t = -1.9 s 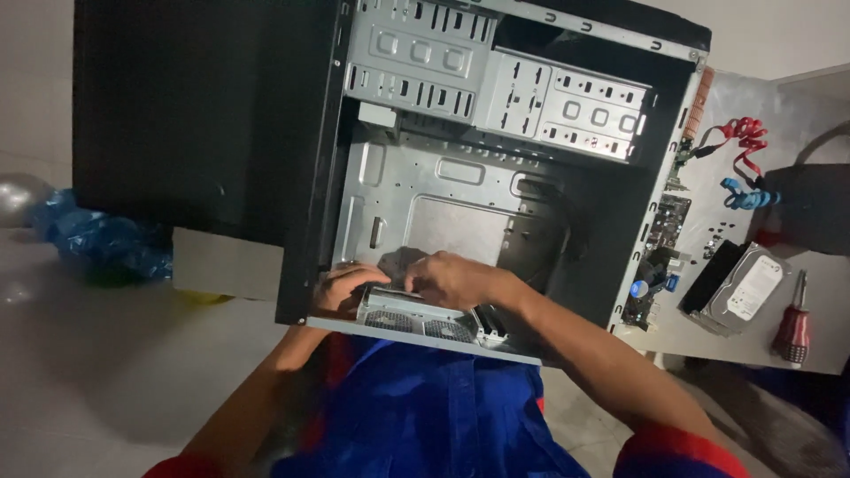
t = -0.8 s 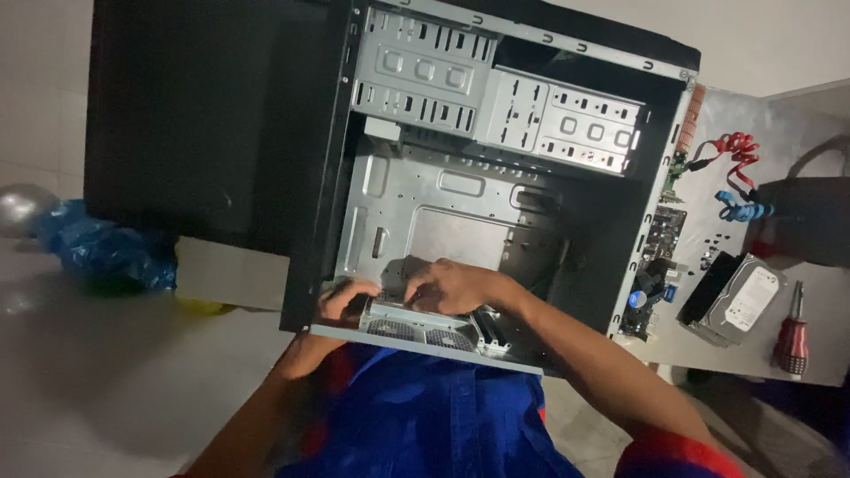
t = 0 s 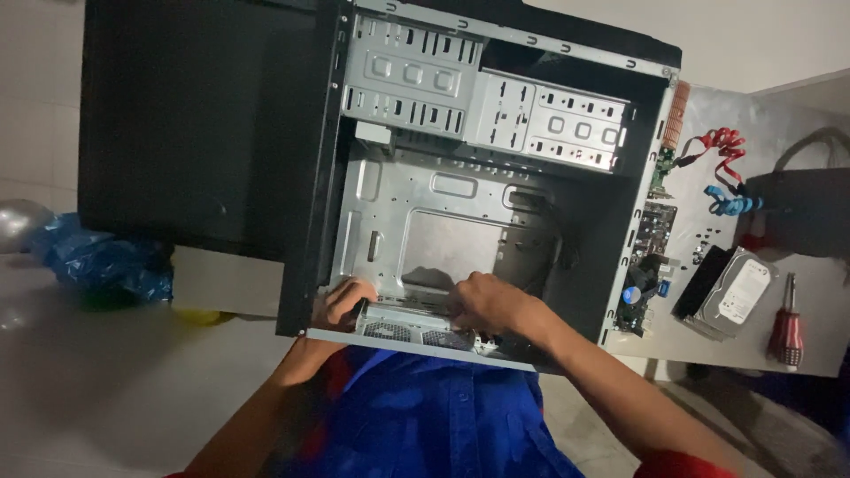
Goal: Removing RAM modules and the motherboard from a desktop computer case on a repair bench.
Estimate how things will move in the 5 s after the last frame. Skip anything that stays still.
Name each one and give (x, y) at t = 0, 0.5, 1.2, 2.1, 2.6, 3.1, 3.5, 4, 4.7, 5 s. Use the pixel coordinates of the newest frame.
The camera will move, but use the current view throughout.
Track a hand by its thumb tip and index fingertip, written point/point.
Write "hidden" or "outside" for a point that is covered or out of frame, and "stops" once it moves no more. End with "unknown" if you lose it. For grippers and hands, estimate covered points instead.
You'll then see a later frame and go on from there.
left hand: (368, 320)/(379, 300) (371, 325)/(377, 299) (383, 316)/(384, 298) (391, 314)/(397, 301) (393, 305)/(393, 303) (394, 306)/(396, 305) (389, 307)/(404, 297) (367, 330)/(391, 293) (359, 344)/(382, 304) (362, 340)/(386, 289)
right hand: (456, 324)/(456, 320) (453, 331)/(463, 318) (449, 325)/(462, 307) (444, 331)/(447, 315) (446, 330)/(447, 316) (447, 326)/(443, 309) (450, 330)/(458, 314) (450, 326)/(464, 324) (452, 329)/(464, 329) (449, 301)/(465, 300)

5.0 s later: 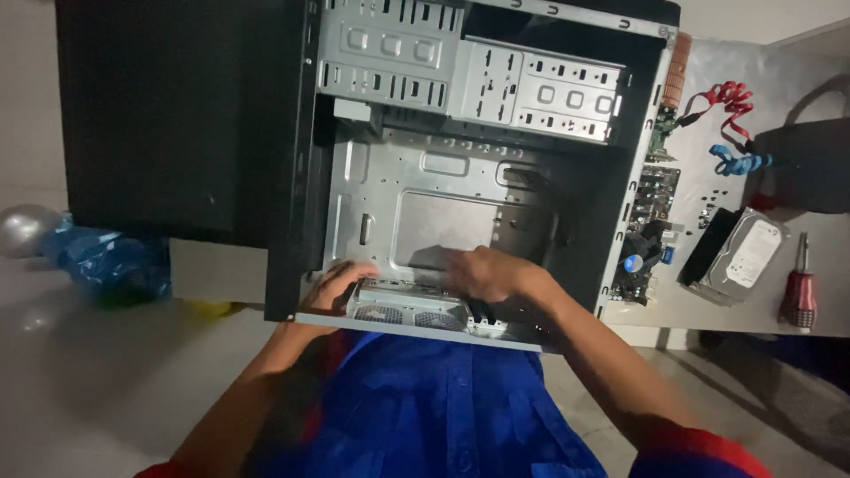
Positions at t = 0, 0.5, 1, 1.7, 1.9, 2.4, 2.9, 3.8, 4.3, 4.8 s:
left hand: (357, 326)/(379, 273) (350, 380)/(344, 395) (480, 315)/(443, 308) (482, 301)/(442, 304) (485, 298)/(447, 299) (477, 304)/(451, 302) (484, 307)/(458, 296) (420, 308)/(423, 298) (398, 301)/(385, 260) (387, 264)/(385, 250)
right hand: (443, 281)/(459, 278) (462, 276)/(468, 283) (505, 340)/(499, 327) (507, 338)/(504, 327) (513, 344)/(501, 315) (516, 340)/(497, 311) (509, 346)/(499, 306) (459, 364)/(440, 298) (450, 368)/(438, 293) (453, 367)/(442, 297)

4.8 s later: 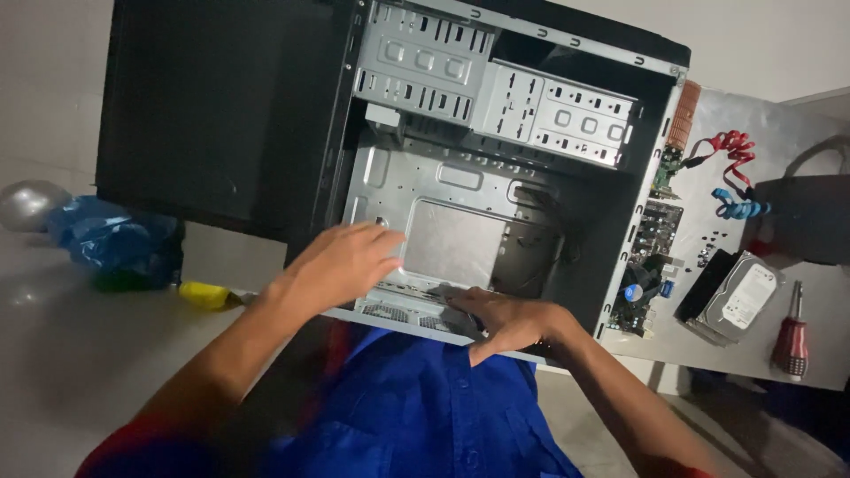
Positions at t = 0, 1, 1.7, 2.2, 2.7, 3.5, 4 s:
left hand: (402, 261)/(401, 249) (385, 223)/(389, 221) (384, 220)/(388, 216) (382, 222)/(387, 216) (379, 212)/(383, 210) stops
right hand: (456, 365)/(449, 302) (448, 367)/(455, 311) (463, 370)/(456, 309) (402, 300)/(447, 318) (407, 288)/(421, 292) (404, 283)/(409, 272) (403, 282)/(401, 276)

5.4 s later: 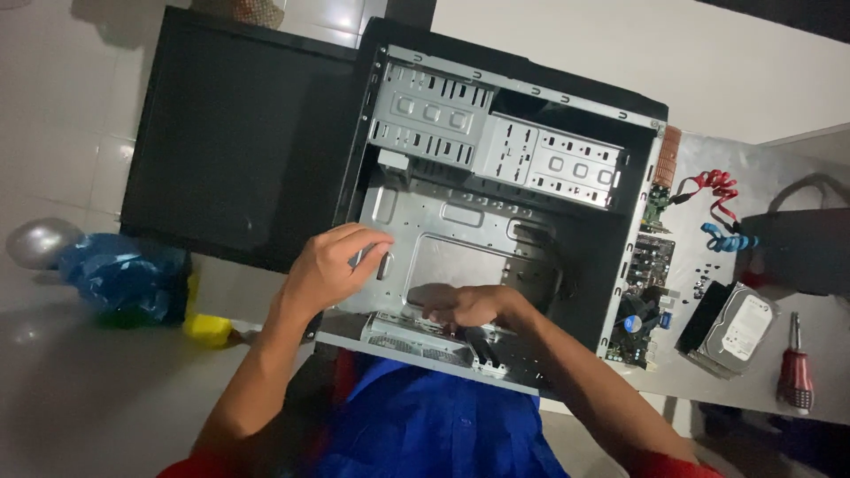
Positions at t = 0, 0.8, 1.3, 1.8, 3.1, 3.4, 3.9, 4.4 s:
left hand: (390, 245)/(392, 243) (391, 247)/(394, 243) (390, 246)/(394, 244) (390, 249)/(394, 244) (434, 345)/(408, 334) (411, 380)/(421, 319) (417, 384)/(423, 322) (414, 389)/(424, 325)
right hand: (426, 316)/(436, 323) (421, 332)/(437, 326) (432, 331)/(441, 327) (425, 326)/(437, 326) (437, 323)/(446, 317) (450, 328)/(452, 320) (446, 328)/(454, 324) (437, 329)/(447, 338)

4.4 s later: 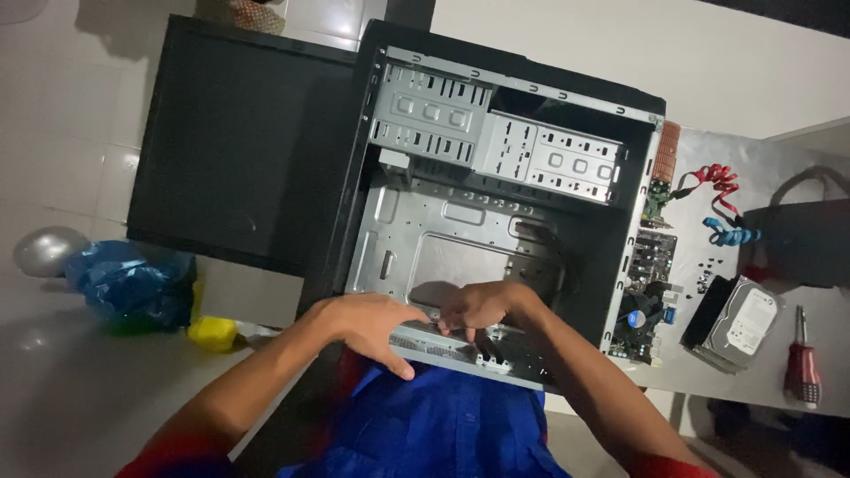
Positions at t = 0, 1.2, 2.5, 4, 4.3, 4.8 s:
small metal I/O shield plate: (434, 325) (434, 325) (435, 328) (435, 331) (434, 329) (459, 335)
left hand: (418, 383)/(427, 322) (419, 383)/(425, 322) (422, 384)/(426, 327) (421, 383)/(426, 328) (422, 383)/(426, 328) (435, 386)/(435, 329)
right hand: (440, 325)/(450, 334) (441, 326)/(459, 336) (443, 330)/(456, 330) (440, 333)/(456, 335) (444, 330)/(455, 329) (458, 372)/(460, 354)

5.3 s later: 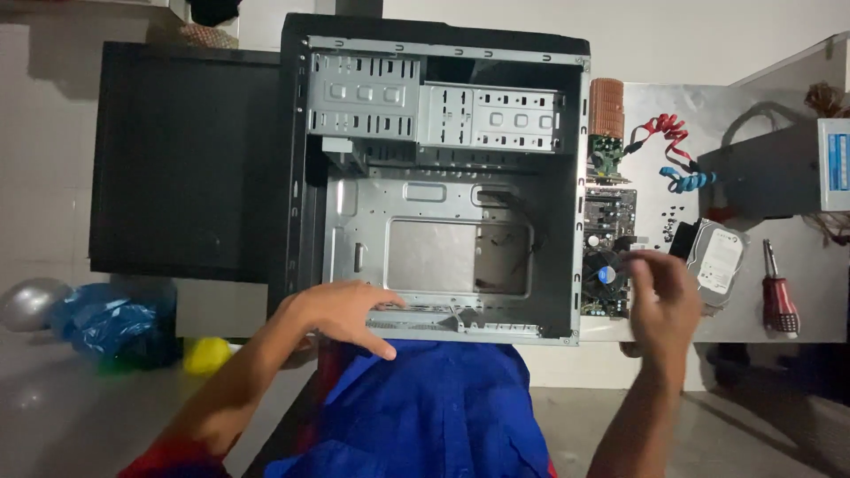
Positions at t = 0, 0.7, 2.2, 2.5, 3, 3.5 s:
thin black cable bundle: (523, 216) (523, 216) (524, 226) (529, 229) stops
left hand: (391, 355)/(405, 306) (402, 359)/(404, 306) (526, 237)/(517, 244) (528, 237)/(525, 235) (523, 232)/(522, 246) (538, 233)/(533, 237)
right hand: (635, 262)/(630, 258) (627, 256)/(642, 267) (641, 256)/(638, 269) (659, 254)/(663, 265) (635, 221)/(641, 211) (563, 232)/(574, 220)

